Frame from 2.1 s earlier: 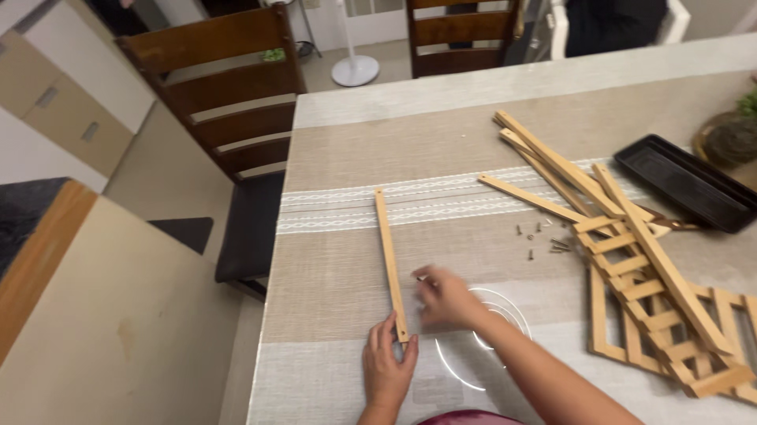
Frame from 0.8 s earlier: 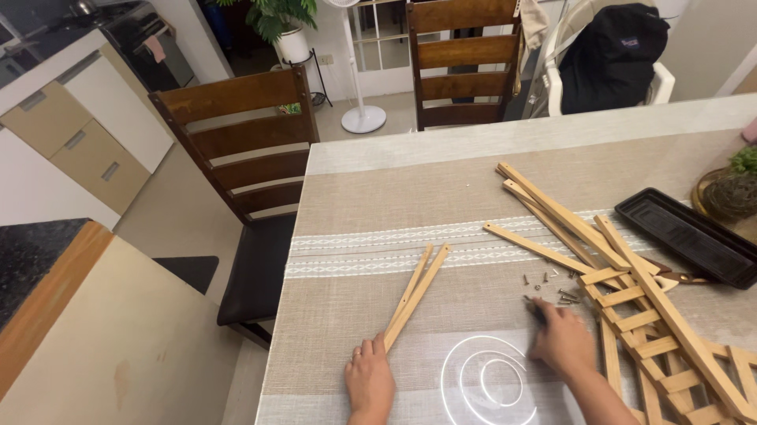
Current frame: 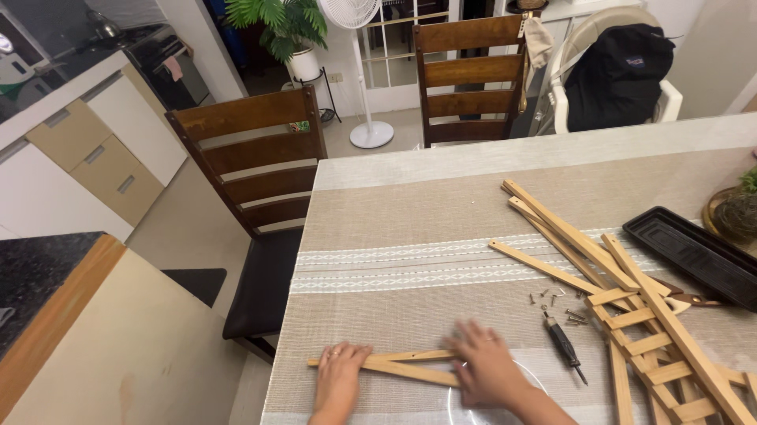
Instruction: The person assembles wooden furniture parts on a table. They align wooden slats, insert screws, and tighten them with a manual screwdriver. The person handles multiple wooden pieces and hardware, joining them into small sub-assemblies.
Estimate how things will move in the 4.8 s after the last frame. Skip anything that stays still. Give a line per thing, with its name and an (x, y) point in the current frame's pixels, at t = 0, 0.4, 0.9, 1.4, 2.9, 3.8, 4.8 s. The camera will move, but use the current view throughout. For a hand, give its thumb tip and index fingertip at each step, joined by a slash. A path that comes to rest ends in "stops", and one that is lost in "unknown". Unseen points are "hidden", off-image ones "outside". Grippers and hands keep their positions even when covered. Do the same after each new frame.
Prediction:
thin flat wooden slat: (405, 371) (407, 365) (441, 395) (424, 366) (496, 319) stops
thick wooden bar with holes: (400, 357) (401, 343) (467, 289) (461, 286) (530, 328) stops
long wooden bar: (674, 331) (674, 331) (674, 331) (674, 331) (685, 303) (742, 323) (742, 323)
narrow slatted wooden shelf: (656, 360) (656, 360) (656, 360) (656, 360) (656, 360) (656, 360) (684, 363)
left hand: (343, 367)/(369, 345) (350, 367)/(371, 341) (378, 331)/(388, 325) (433, 362)/(399, 335) (569, 365)/(548, 313) (538, 360)/(529, 328) (544, 366)/(533, 332)
right hand: (456, 367)/(441, 337) (463, 366)/(449, 342) (487, 327)/(480, 314) (495, 333)/(490, 329) (696, 349)/(712, 320) (755, 352)/(718, 320) (650, 375)/(664, 336)

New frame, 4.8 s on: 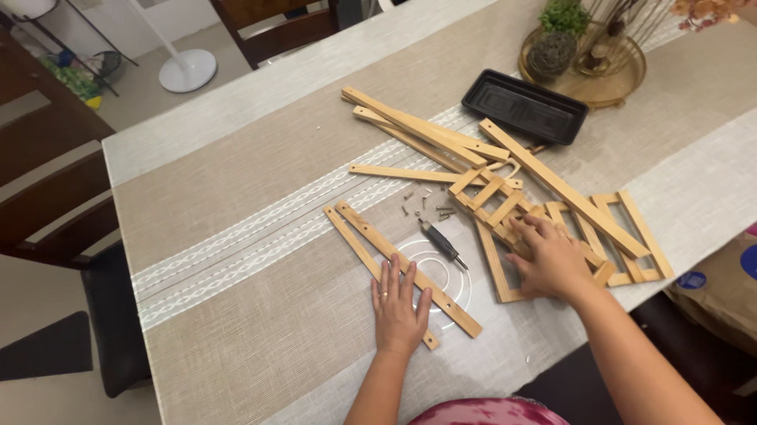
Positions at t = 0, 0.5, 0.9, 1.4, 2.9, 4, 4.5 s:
thin flat wooden slat: (377, 275) (377, 275) (377, 275) (377, 275) (360, 273) (389, 281) (375, 271)
thick wooden bar with holes: (408, 269) (408, 269) (408, 269) (408, 269) (384, 264) (388, 258) (363, 272)
narrow slatted wooden shelf: (529, 230) (539, 212) (555, 190) (562, 157) (515, 215) (515, 215) (547, 204)
left hand: (428, 289)/(412, 261) (426, 288)/(409, 260) (426, 289)/(408, 261) (425, 288)/(408, 260) (377, 279)/(348, 263) (372, 264)/(373, 261) (356, 263)/(366, 256)
right hand: (507, 257)/(509, 218) (538, 240)/(528, 209) (581, 189)/(569, 167) (579, 179)/(586, 156) (395, 293)/(383, 255) (399, 284)/(396, 256) (468, 197)/(462, 170)

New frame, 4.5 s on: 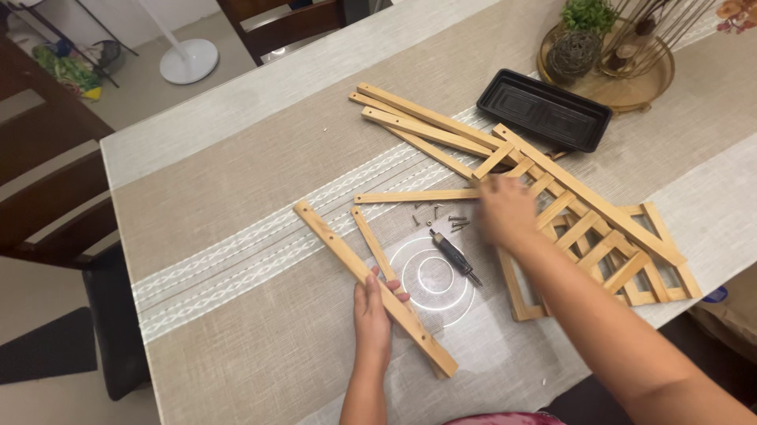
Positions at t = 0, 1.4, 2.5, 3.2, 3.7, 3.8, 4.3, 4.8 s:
thick wooden bar with holes: (375, 288) (343, 283) (314, 302) (287, 316) (281, 324) (286, 317) (303, 318) (312, 303)
thick wooden bar with holes: (431, 116) (431, 116) (310, 264) (302, 304) (284, 320) (285, 310) (312, 326) (318, 303)
narrow slatted wooden shelf: (568, 221) (573, 253) stops
left hand: (368, 279)/(378, 270) (323, 283)/(346, 265) (306, 298)/(318, 290) (284, 319)/(296, 309) (285, 320)/(295, 311) (288, 320)/(298, 309) (292, 312)/(307, 299) (310, 304)/(322, 292)
right hand: (482, 209)/(476, 182) (525, 161)/(521, 157) (397, 326)/(384, 316) (380, 372)/(374, 341) (367, 376)/(346, 345) (374, 367)/(356, 341) (384, 374)/(367, 349) (388, 369)/(373, 331)

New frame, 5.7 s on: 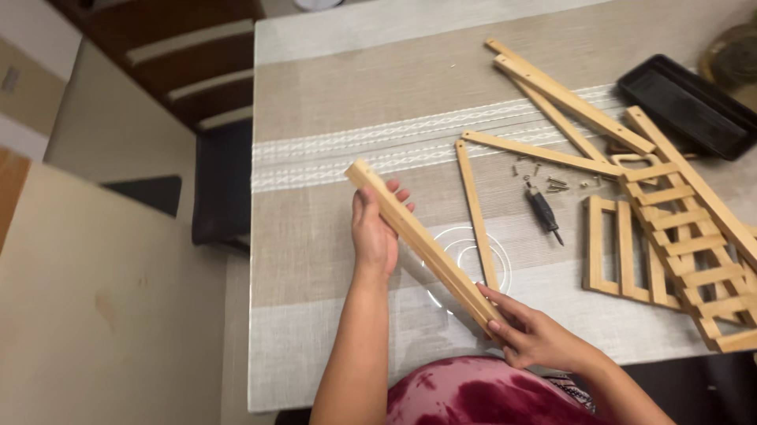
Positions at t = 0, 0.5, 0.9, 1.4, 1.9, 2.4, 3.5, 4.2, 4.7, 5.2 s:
thick wooden bar with holes: (420, 251) (401, 169) (409, 155) (421, 188) (445, 262) (458, 284) (479, 297) (482, 289) (494, 293) (495, 296)
thick wooden bar with holes: (431, 246) (416, 164) (442, 158) (436, 184) (454, 255) (468, 279) (489, 295) (493, 287) (507, 290) (510, 292)
metal bolt: hidden hidden hidden hidden hidden hidden hidden (445, 203) (473, 213) (478, 216)
left hand: (361, 188)/(377, 176) (383, 94)/(377, 71) (436, 111)/(414, 69) (411, 112)/(408, 86) (405, 188)/(402, 164) (407, 207)/(393, 177) (426, 221)/(415, 194) (440, 222)/(432, 196) (466, 224)/(447, 189) (464, 226)/(454, 189)
right hand: (489, 326)/(475, 289) (448, 259)/(436, 243) (455, 257)/(438, 228) (457, 277)/(449, 247) (493, 334)/(487, 307) (505, 320)/(502, 315) (568, 186)/(565, 177) (449, 200)/(455, 198) (476, 202)/(473, 200) (481, 205)/(484, 204)

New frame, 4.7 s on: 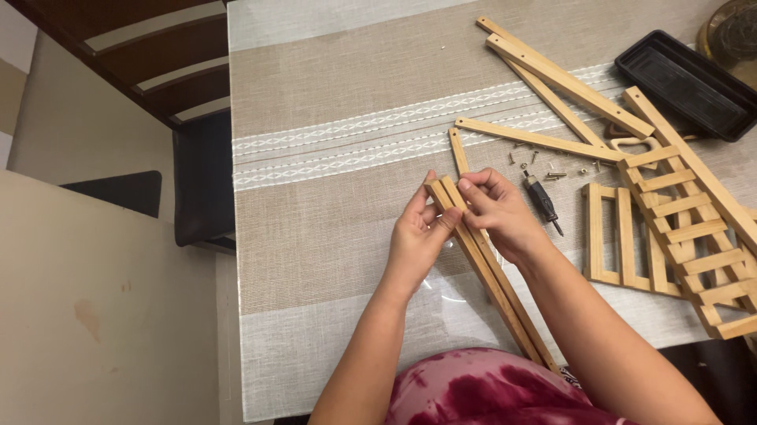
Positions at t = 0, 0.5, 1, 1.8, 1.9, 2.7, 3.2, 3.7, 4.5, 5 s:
metal bolt: (461, 197) (467, 201) (462, 206) (439, 223) (443, 225) (429, 205) (426, 206) (429, 204) (434, 206) hidden
small metal fastener: hidden hidden hidden hidden hidden hidden hidden hidden (511, 170) (435, 197)
left hand: (455, 209)/(434, 174) (453, 212)/(441, 174) (456, 211)/(446, 176) (464, 216)/(441, 172) (473, 225)/(438, 168) (435, 209)/(440, 198) (429, 209)/(435, 201) (431, 209)/(439, 202) (434, 211)/(445, 200) (434, 201)/(435, 197)
right hand: (464, 185)/(461, 183) (469, 189)/(472, 188) (467, 190)/(472, 188) (468, 213)/(468, 195) (466, 215)/(469, 192) (457, 211)/(449, 193) (562, 177)/(555, 163) (557, 169)/(550, 157) (511, 151)/(508, 147) (439, 210)/(441, 196)

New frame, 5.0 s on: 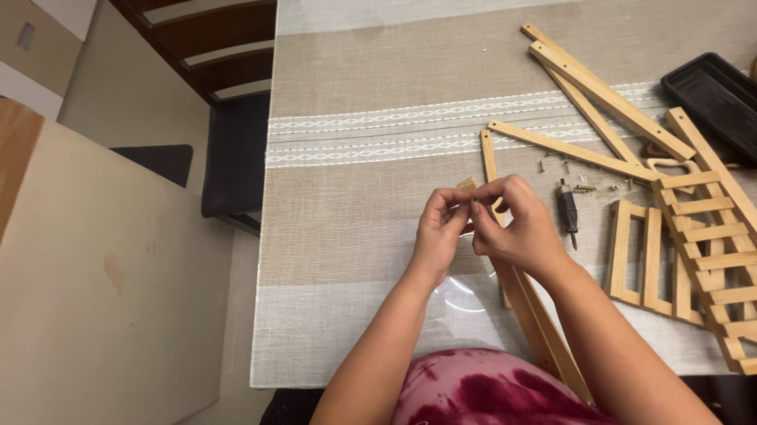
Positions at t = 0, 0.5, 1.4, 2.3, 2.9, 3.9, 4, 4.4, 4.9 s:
metal bolt: hidden hidden (483, 196) (468, 200) hidden hidden hidden hidden hidden
right hand: (475, 211)/(479, 198) (473, 211)/(480, 203) (491, 209)/(491, 190) (480, 217)/(486, 192) (483, 212)/(493, 189) stops

